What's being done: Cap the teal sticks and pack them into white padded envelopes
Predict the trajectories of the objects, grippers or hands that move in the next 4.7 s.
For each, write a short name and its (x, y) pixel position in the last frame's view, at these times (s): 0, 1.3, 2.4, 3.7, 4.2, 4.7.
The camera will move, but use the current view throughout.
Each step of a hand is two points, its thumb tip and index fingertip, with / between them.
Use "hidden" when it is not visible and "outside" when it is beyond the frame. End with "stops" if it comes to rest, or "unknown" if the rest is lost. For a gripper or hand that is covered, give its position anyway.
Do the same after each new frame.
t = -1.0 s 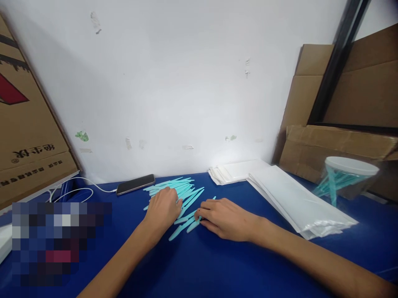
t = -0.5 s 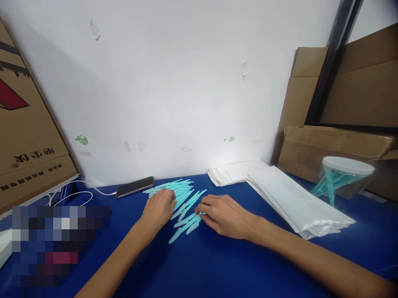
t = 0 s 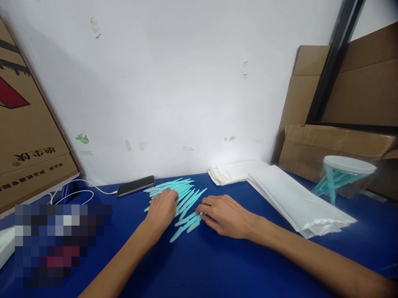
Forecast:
bunch of teal sticks: (188, 217) (199, 220) (195, 192) (196, 190) stops
left hand: (175, 202)/(177, 205) (194, 206)/(189, 215) (195, 205)/(192, 201) unknown
right hand: (203, 216)/(200, 217) (207, 206)/(216, 216) (213, 180)/(212, 171) (199, 206)/(198, 204) (203, 201)/(215, 207) (201, 202)/(197, 178)

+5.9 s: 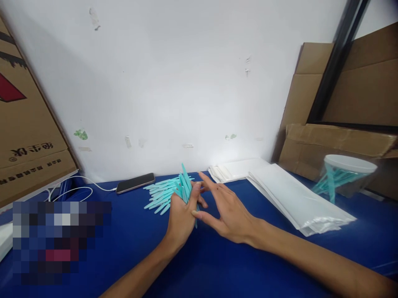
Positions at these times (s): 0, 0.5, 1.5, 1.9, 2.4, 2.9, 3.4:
bunch of teal sticks: (185, 190) (182, 191) (193, 204) (192, 203) (193, 200) (179, 189) (150, 180)
white padded envelope: (236, 169) (236, 169) (236, 169) (236, 169) (237, 169) (226, 166) (205, 197)
left hand: (202, 184)/(202, 199) (198, 181)/(193, 190) (204, 184)/(199, 202) (204, 184)/(196, 204) (206, 187)/(201, 208) (190, 175)/(188, 198) (153, 160)/(155, 182)
right hand: (197, 214)/(199, 173) (193, 218)/(195, 177) (191, 233)/(202, 230) (209, 207)/(208, 197) (235, 195)/(227, 178) (218, 177)/(211, 164) (211, 206)/(205, 208)

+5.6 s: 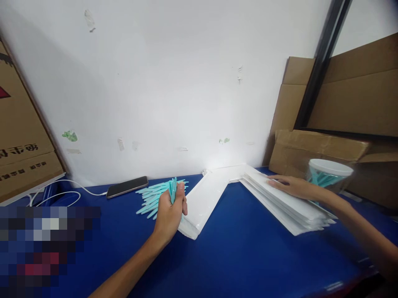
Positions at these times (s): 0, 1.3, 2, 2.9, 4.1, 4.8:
bunch of teal sticks: (173, 195) (179, 194) (203, 176) (212, 185) (217, 173) (209, 176)
white padded envelope: (206, 199) (206, 199) (202, 206) (199, 205) (192, 242) (192, 244)
left hand: (184, 183)/(183, 208) (188, 192)/(189, 195) (180, 212)/(176, 215) (169, 166)/(164, 167) (204, 217)/(218, 235) (206, 222)/(221, 216)

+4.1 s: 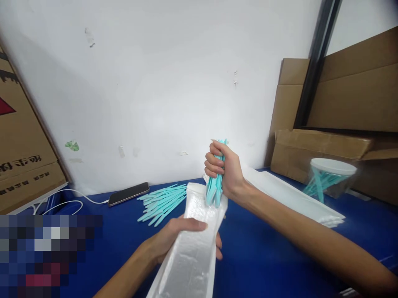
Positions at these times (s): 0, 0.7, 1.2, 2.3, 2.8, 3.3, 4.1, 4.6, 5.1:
bunch of teal sticks: (216, 178) (208, 181) (209, 179) (188, 168) hidden hidden hidden hidden hidden
white padded envelope: (192, 252) (191, 253) (191, 249) (174, 237) (168, 213) (170, 218) (182, 239) (261, 249) (268, 249)
left hand: (205, 223)/(219, 242) (206, 229)/(222, 222) (210, 225)/(218, 227) (186, 199)/(199, 198) (162, 169)/(157, 157) (157, 172)/(160, 168) (192, 194)/(197, 186) (201, 206)/(209, 219) (185, 204)/(185, 211)
right hand: (212, 142)/(220, 156) (209, 143)/(211, 157) (216, 133)/(213, 153) (197, 146)/(181, 158) (182, 168)/(178, 165) (195, 158)/(185, 167) (201, 176)/(200, 186) (220, 201)/(214, 197) (229, 210)/(215, 203)

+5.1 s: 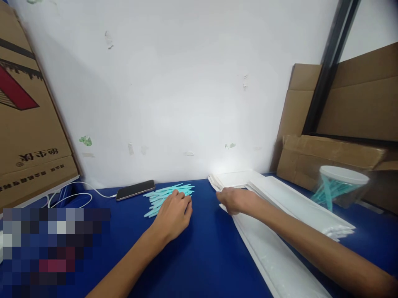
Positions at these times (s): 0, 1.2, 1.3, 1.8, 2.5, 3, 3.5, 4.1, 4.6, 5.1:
white padded envelope: (274, 252) (274, 236) stops
bunch of teal sticks: (167, 196) (174, 195) (174, 195) (173, 195) (170, 191) (171, 180) (194, 191) (193, 201) (193, 204) (193, 204)
left hand: (190, 202)/(190, 209) (178, 199)/(176, 193) (177, 200)/(176, 194) (176, 200)/(171, 198) (172, 193)/(166, 194) (178, 179)/(177, 183) (199, 195)/(198, 195) (203, 200)/(199, 217) (205, 202)/(200, 221) (208, 206)/(202, 200)
right hand: (234, 212)/(220, 204) (208, 204)/(209, 200) (208, 204)/(209, 201) (208, 204)/(209, 202) (209, 203)/(210, 201) (196, 171)/(197, 173) (198, 162)/(189, 155) (187, 176)/(182, 181) (186, 182)/(177, 193) (186, 185)/(180, 183)

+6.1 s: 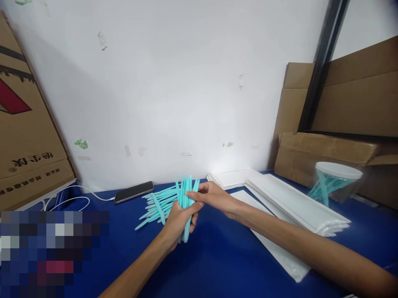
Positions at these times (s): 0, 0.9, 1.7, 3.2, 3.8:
bunch of teal sticks: (186, 204) (196, 208) (199, 210) (202, 211) (203, 212)
left hand: (204, 201)/(197, 213) (206, 196)/(211, 217) (209, 199)/(209, 226) (203, 196)/(214, 221) (204, 197)/(213, 227)
right hand: (188, 195)/(191, 204) (203, 189)/(205, 201) (202, 193)/(203, 209) (207, 188)/(205, 200) (204, 191)/(203, 206)

